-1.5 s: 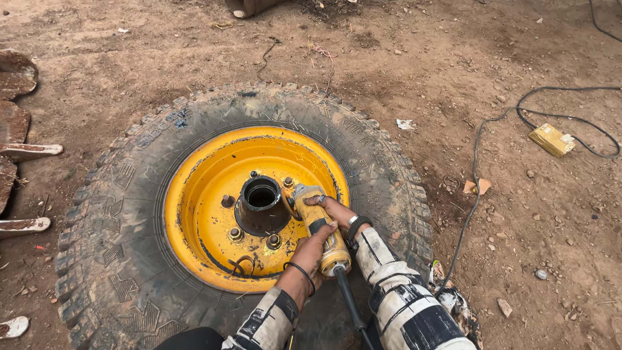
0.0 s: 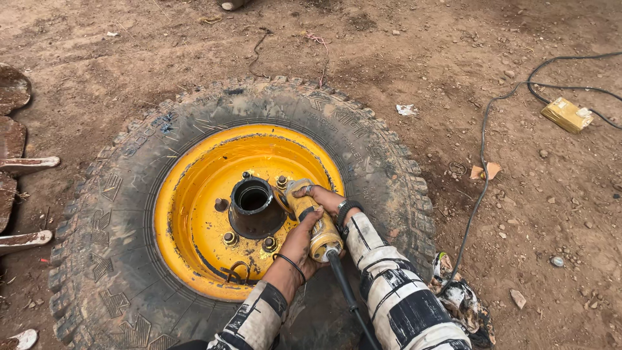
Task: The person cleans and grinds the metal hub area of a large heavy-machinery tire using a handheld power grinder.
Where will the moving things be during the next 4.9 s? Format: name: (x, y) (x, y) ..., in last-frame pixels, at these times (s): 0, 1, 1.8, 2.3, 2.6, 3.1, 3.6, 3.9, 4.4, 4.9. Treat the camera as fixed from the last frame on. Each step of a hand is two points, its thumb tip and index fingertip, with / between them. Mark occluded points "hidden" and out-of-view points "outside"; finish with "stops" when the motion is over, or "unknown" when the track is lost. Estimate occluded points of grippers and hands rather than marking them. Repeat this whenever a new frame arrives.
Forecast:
yellow corded angle grinder: (313, 218) (311, 218) (303, 239) (301, 235) (297, 236) (298, 234) (304, 239) (305, 243) (299, 236) (300, 230)
left hand: (318, 210)/(328, 217) (316, 216)/(329, 222) (306, 251)/(305, 244) (299, 246)/(301, 240) (297, 246)/(298, 242) (299, 244)/(298, 239) (302, 249)/(302, 244) (305, 256)/(301, 250) (300, 246)/(296, 243) (311, 239)/(295, 240)
right hand: (297, 189)/(294, 202) (299, 189)/(298, 202) (278, 226)/(308, 216) (278, 222)/(320, 203) (275, 224)/(318, 203) (274, 223)/(313, 206) (281, 224)/(322, 203) (280, 230)/(313, 217) (277, 224)/(307, 214) (285, 210)/(291, 214)

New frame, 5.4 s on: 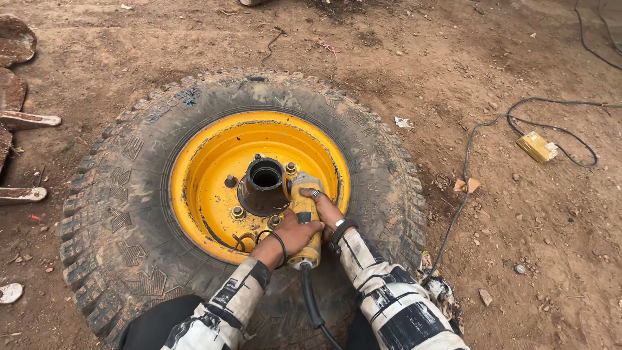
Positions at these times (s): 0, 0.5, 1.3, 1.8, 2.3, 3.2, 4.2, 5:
yellow corded angle grinder: (305, 217) (322, 211) (312, 209) (311, 212) (314, 211) (314, 210) (307, 222) (303, 220)
left hand: (319, 225)/(289, 219) (330, 231)/(320, 216) (334, 231)/(321, 217) (334, 235)/(325, 223) (336, 233)/(328, 221) (337, 232)/(327, 220) (335, 243)/(324, 234) (332, 243)/(327, 235)
right hand: (301, 192)/(295, 197) (306, 194)/(342, 184) (294, 206)/(322, 177) (294, 211)/(319, 178) (297, 208)/(328, 174) (298, 205)/(329, 174) (287, 222)/(310, 187) (284, 221)/(304, 185)

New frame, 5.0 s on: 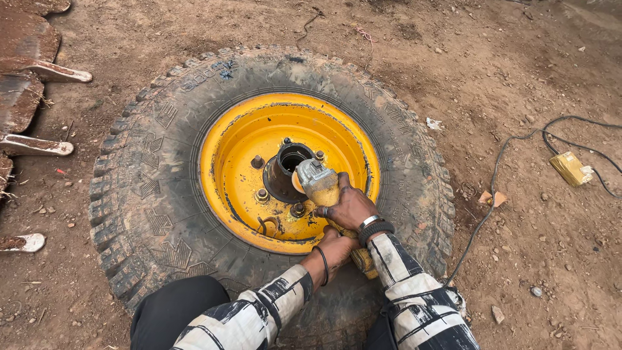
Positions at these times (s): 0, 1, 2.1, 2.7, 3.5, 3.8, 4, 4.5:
left hand: (364, 242)/(356, 232) (361, 240)/(357, 225) (360, 240)/(353, 228) (355, 236)/(350, 226) stops
right hand: (318, 212)/(341, 178) (317, 210)/(341, 174) (316, 208)/(342, 179) (312, 206)/(338, 175) (305, 206)/(331, 178) stops

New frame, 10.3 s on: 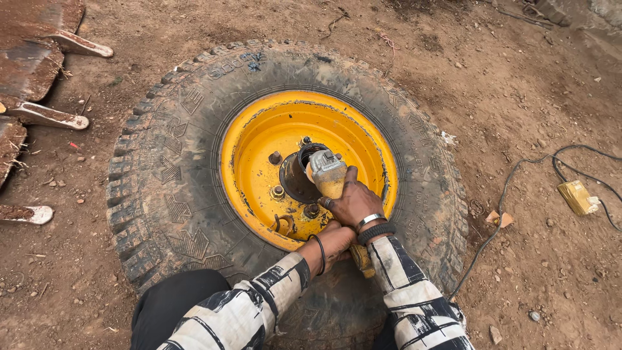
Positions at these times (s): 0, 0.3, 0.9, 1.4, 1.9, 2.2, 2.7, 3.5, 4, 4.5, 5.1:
yellow corded angle grinder: (340, 208) (340, 206) (343, 208) (359, 203) (365, 217) (367, 217) (364, 216) (358, 218) (350, 215) (347, 216) (359, 222)
left hand: (363, 237)/(363, 224) (364, 238)/(369, 224) (371, 243)/(373, 229) (344, 216)/(357, 218) (341, 199)/(356, 207) (342, 200)/(359, 207) (335, 202)/(352, 209) (331, 200)/(351, 211) (323, 198)/(342, 207) (320, 196)/(341, 209) (334, 201)/(353, 214)
right hand: (322, 201)/(351, 176) (325, 204)/(352, 169) (333, 213)/(341, 171) (342, 218)/(361, 178) (353, 216)/(354, 186) (357, 222)/(354, 189) (353, 224)/(349, 190) (347, 225)/(343, 189) (338, 219)/(335, 188) (334, 216)/(332, 187) (348, 223)/(346, 192)

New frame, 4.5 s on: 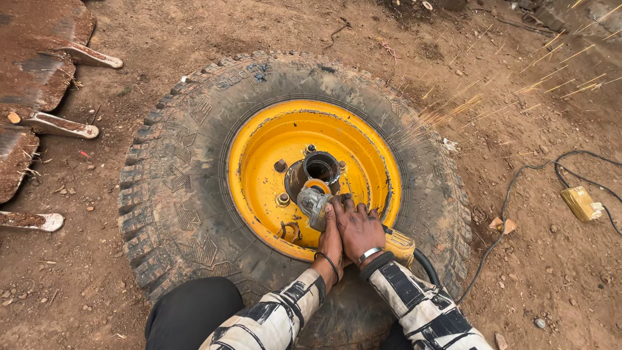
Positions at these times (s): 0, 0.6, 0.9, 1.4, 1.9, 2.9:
yellow corded angle grinder: (353, 225) (365, 230) (363, 231) (363, 230) (359, 229) (344, 226)
left hand: (326, 206)/(346, 217) (339, 209)/(358, 222) (343, 213)/(357, 224) (339, 210)/(353, 222) (335, 210)/(348, 222) (321, 203)/(336, 220)
right hand: (340, 225)/(337, 196) (354, 231)/(352, 201) (353, 231)/(354, 206) (354, 231)/(353, 205) (349, 232)/(349, 207) (334, 229)/(336, 208)

